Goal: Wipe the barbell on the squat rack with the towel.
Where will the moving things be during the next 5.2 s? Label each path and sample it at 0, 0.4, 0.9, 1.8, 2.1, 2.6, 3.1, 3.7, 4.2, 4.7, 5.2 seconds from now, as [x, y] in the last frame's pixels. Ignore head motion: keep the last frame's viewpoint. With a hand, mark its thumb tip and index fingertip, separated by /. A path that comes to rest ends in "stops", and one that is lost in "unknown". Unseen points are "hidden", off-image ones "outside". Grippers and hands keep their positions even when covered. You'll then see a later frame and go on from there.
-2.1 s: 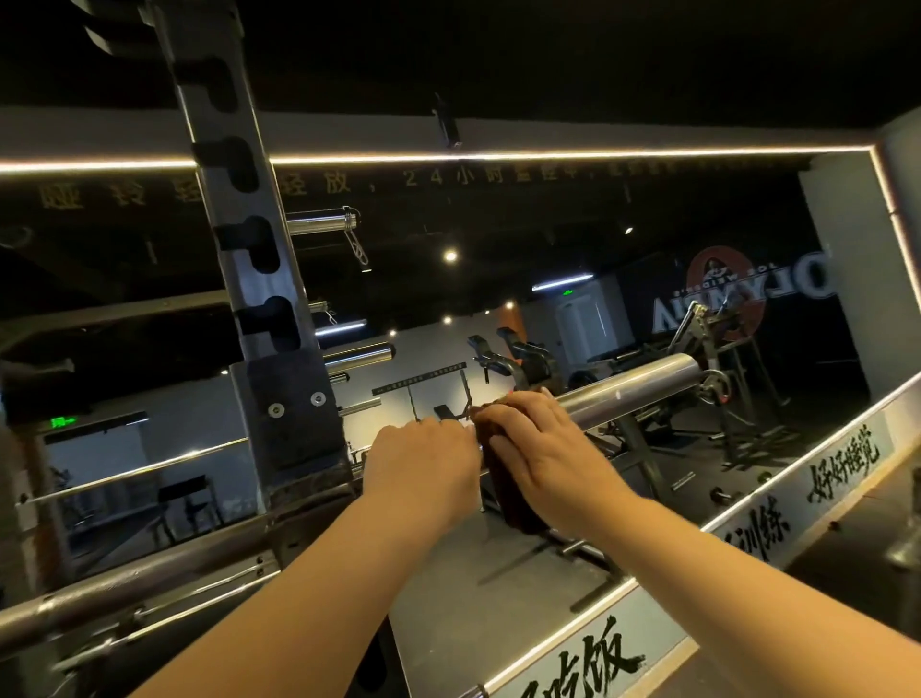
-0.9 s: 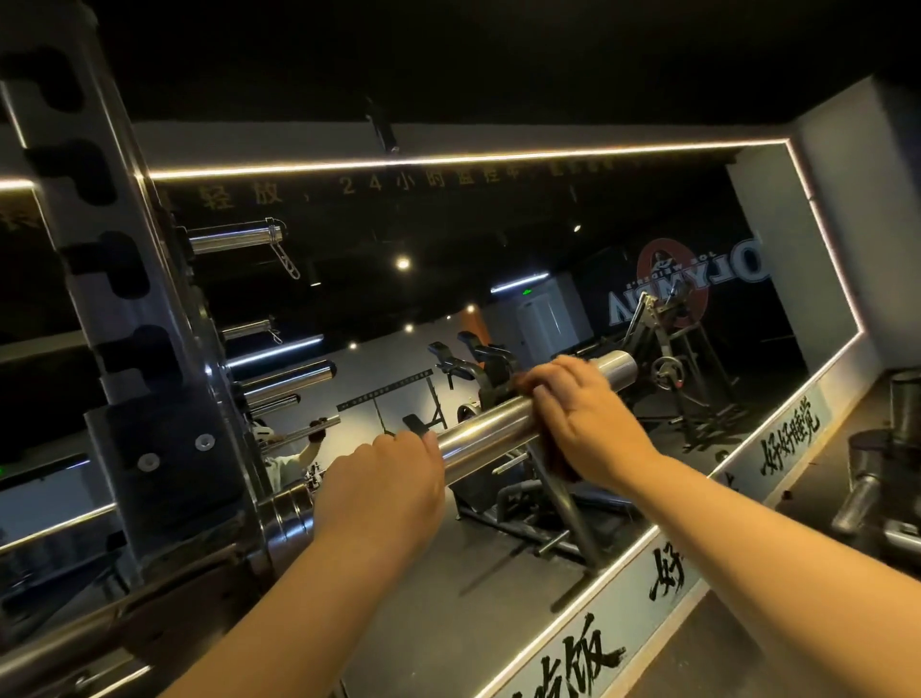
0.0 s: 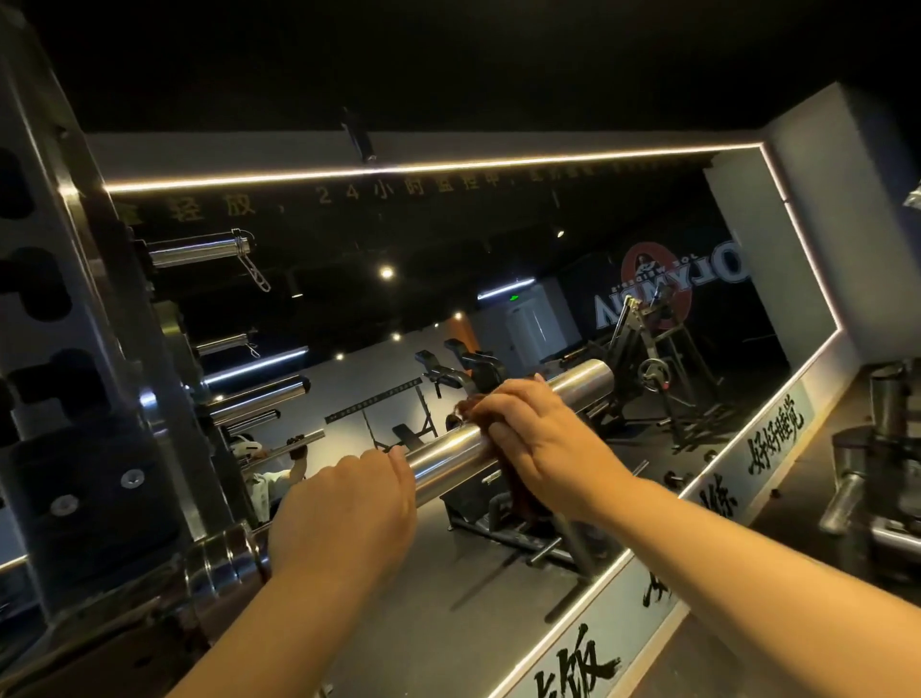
brown towel: [507, 449] [524, 438] [542, 430] [432, 450] [422, 455] [280, 567] [326, 525] [389, 485] [426, 452] [465, 424] [500, 411]
left hand: [401, 464]/[397, 430] [401, 455]/[398, 449] [397, 459]/[399, 431] [389, 484]/[388, 451] [325, 539]/[325, 482] [222, 557]/[221, 549] [222, 566]/[220, 554] [298, 542]/[293, 518] [305, 533]/[307, 501] [322, 524]/[321, 501] [338, 499]/[348, 474]
right hand: [496, 425]/[478, 410] [502, 404]/[491, 404] [531, 400]/[515, 394] [433, 454]/[424, 430] [418, 445]/[410, 431] [262, 522]/[259, 493] [324, 544]/[335, 491] [371, 485]/[436, 442] [410, 451]/[461, 413] [456, 422]/[496, 392] [496, 412]/[543, 391]

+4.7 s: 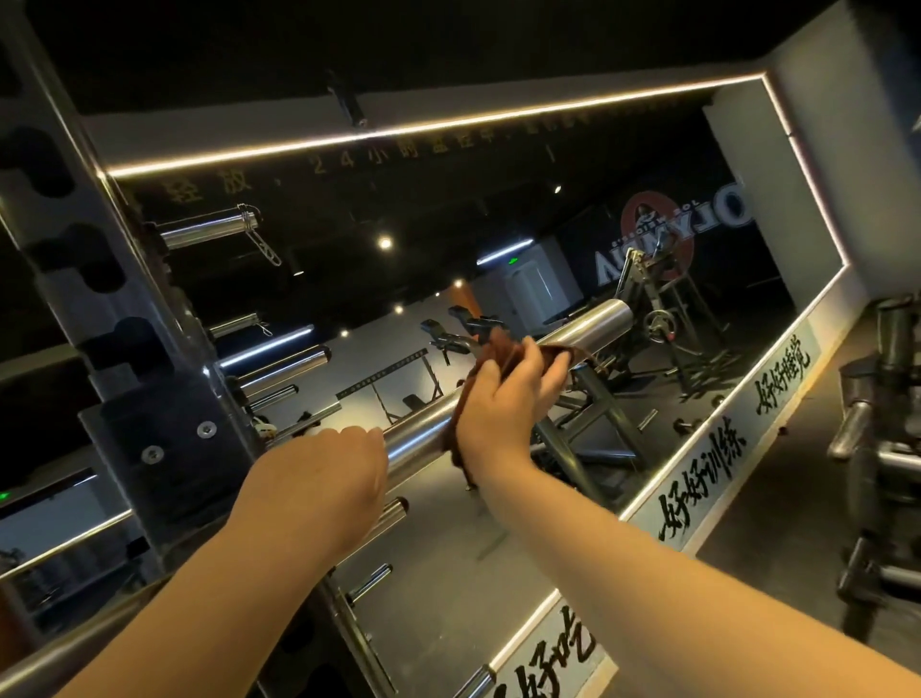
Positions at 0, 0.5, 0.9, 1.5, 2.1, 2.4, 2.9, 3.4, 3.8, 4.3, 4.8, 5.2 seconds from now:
brown towel: [497, 367] [529, 353] [593, 307] [506, 362] [362, 498] [351, 489] [379, 461] [405, 484] [467, 393] [564, 339] [567, 334] [519, 376]
left hand: [379, 461]/[375, 443] [392, 438]/[395, 417] [401, 448]/[406, 407] [379, 464]/[378, 446] [318, 484]/[306, 475] [290, 488]/[284, 473] [305, 502]/[297, 477] [360, 462]/[353, 462] [375, 446]/[372, 441] [382, 445]/[379, 429] [383, 442]/[378, 414] [381, 443]/[373, 434]
right hand: [489, 365]/[523, 335] [525, 353]/[568, 331] [593, 305]/[616, 289] [499, 341]/[494, 356] [348, 462]/[344, 439] [322, 427]/[331, 438] [374, 432]/[367, 416] [385, 433]/[376, 415] [466, 373]/[457, 370] [559, 304]/[555, 315] [573, 303]/[567, 317] [517, 350]/[510, 345]

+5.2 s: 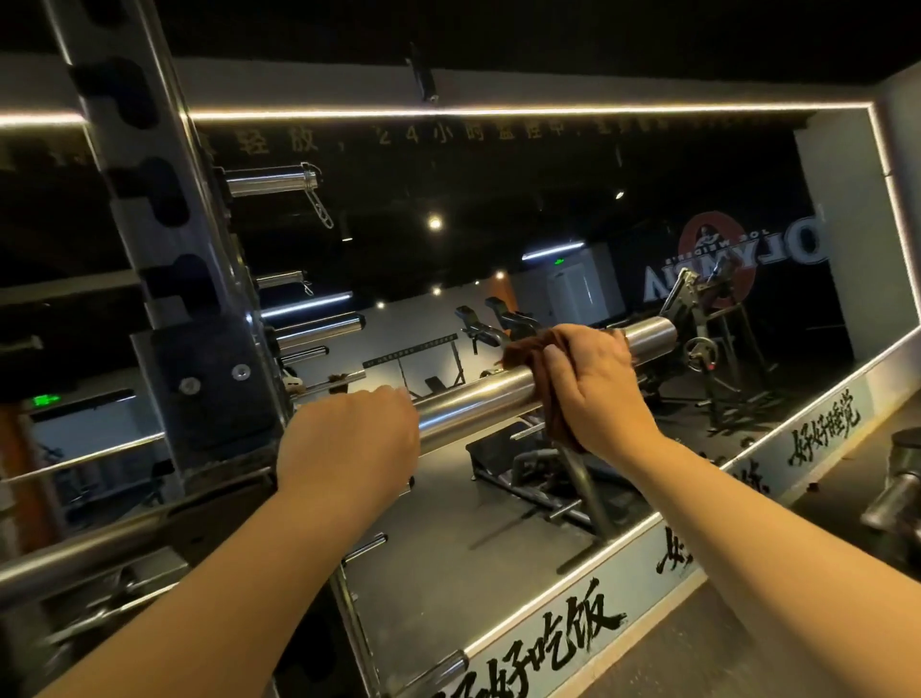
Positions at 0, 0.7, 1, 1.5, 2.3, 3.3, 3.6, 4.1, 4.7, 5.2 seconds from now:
brown towel: [544, 377] [375, 430] [345, 458] [246, 453] [103, 495] outside outside outside outside outside
left hand: [396, 416]/[390, 407] [304, 455]/[299, 447] [264, 490]/[278, 464] [132, 515]/[175, 474] outside/[57, 539] outside outside outside outside outside
right hand: [547, 350]/[540, 344] [378, 393]/[379, 388] [349, 462]/[342, 434] [262, 489]/[247, 459] [95, 514]/[105, 484] outside outside outside outside outside

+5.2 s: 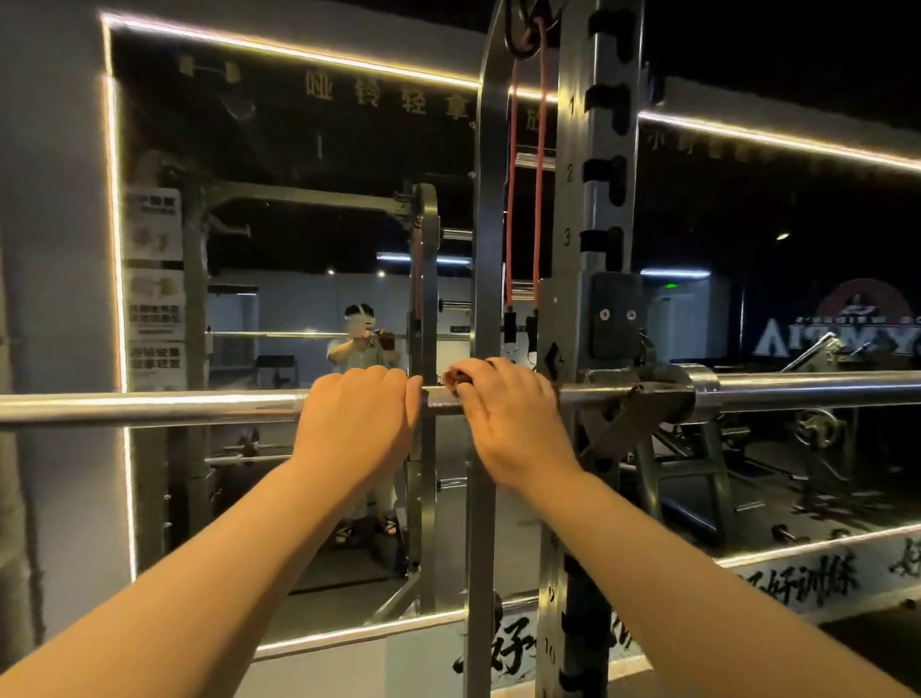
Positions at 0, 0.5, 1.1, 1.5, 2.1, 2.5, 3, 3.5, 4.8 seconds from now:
brown towel: [460, 380] [427, 382] [443, 398] [377, 384] [386, 387] [382, 372] [444, 388] [498, 381] [407, 400]
left hand: [423, 378]/[397, 401] [372, 383]/[345, 412] [362, 392]/[346, 398] [319, 382]/[314, 401] [323, 389]/[312, 404] [325, 393]/[317, 400] [327, 398]/[317, 400] [320, 407]/[309, 408] [325, 401]/[317, 402]
right hand: [462, 383]/[457, 371] [424, 393]/[415, 372] [446, 383]/[436, 374] [357, 393]/[371, 343] [360, 426]/[376, 379] [372, 367]/[375, 386] [455, 371]/[470, 362] [508, 372]/[517, 364] [406, 404]/[412, 377]

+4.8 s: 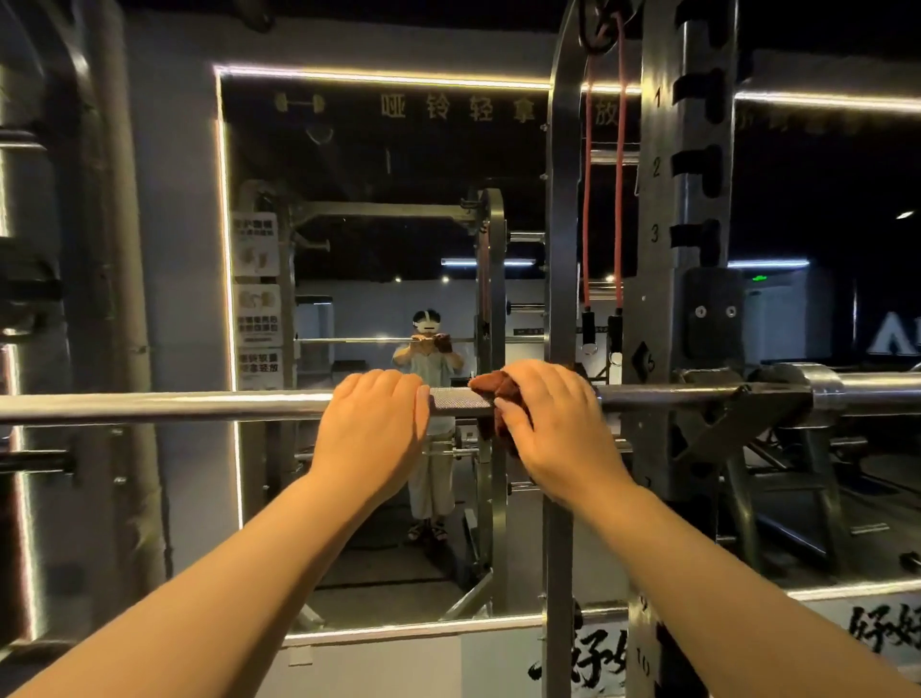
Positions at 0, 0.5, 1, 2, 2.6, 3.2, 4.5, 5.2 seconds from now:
brown towel: [501, 397] [489, 416] [520, 428] [413, 461] [307, 447] [177, 443] [75, 374] [82, 393]
left hand: [427, 398]/[418, 399] [419, 404]/[415, 387] [502, 385]/[487, 386] [407, 396]/[404, 389] [304, 401]/[301, 393] [162, 404]/[177, 391] [79, 370]/[93, 387] [99, 401]/[114, 392]
right hand: [502, 401]/[505, 376] [494, 397]/[494, 364] [549, 389]/[544, 400] [432, 383]/[434, 411] [368, 390]/[377, 413] [299, 395]/[310, 419] [227, 400]/[218, 402] [205, 411]/[207, 416]

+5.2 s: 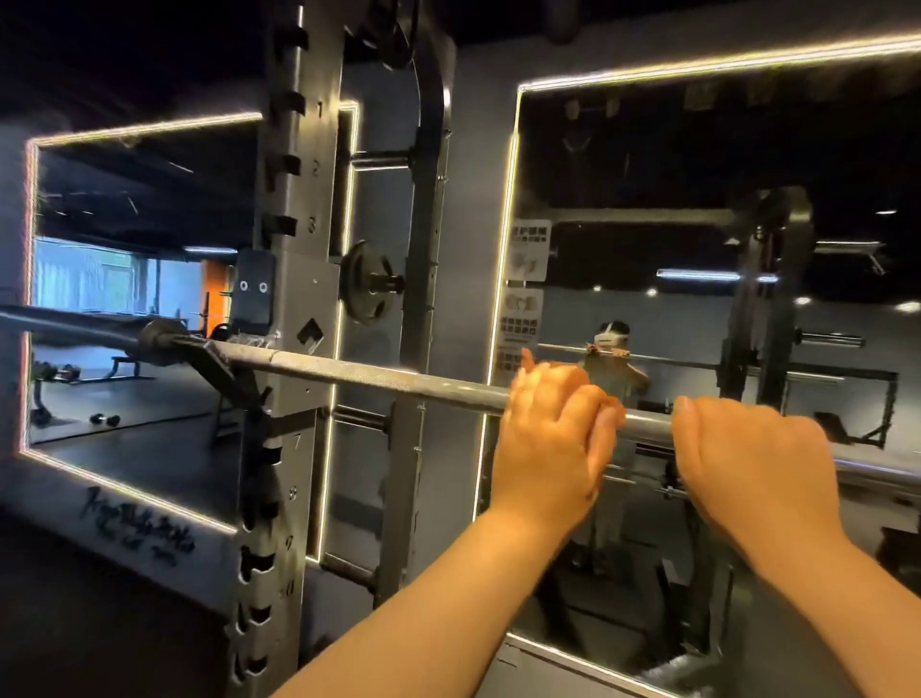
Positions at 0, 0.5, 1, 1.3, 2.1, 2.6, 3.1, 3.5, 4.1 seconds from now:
brown towel: [576, 396] [519, 379] [508, 379] [458, 377] [376, 359] [399, 359] [411, 363] [359, 349] [337, 347]
left hand: [602, 408]/[597, 399] [537, 376]/[538, 385] [533, 375]/[533, 385] [464, 369]/[467, 369] [404, 386]/[413, 376] [415, 361]/[423, 374] [414, 359]/[418, 378] [352, 345]/[362, 363] [336, 351]/[352, 358]
right hand: [696, 438]/[702, 445] [629, 408]/[628, 415] [607, 392]/[601, 399] [601, 416]/[618, 414] [469, 389]/[473, 380] [467, 392]/[475, 377] [462, 377]/[478, 367] [439, 378]/[449, 376] [420, 370]/[435, 369]

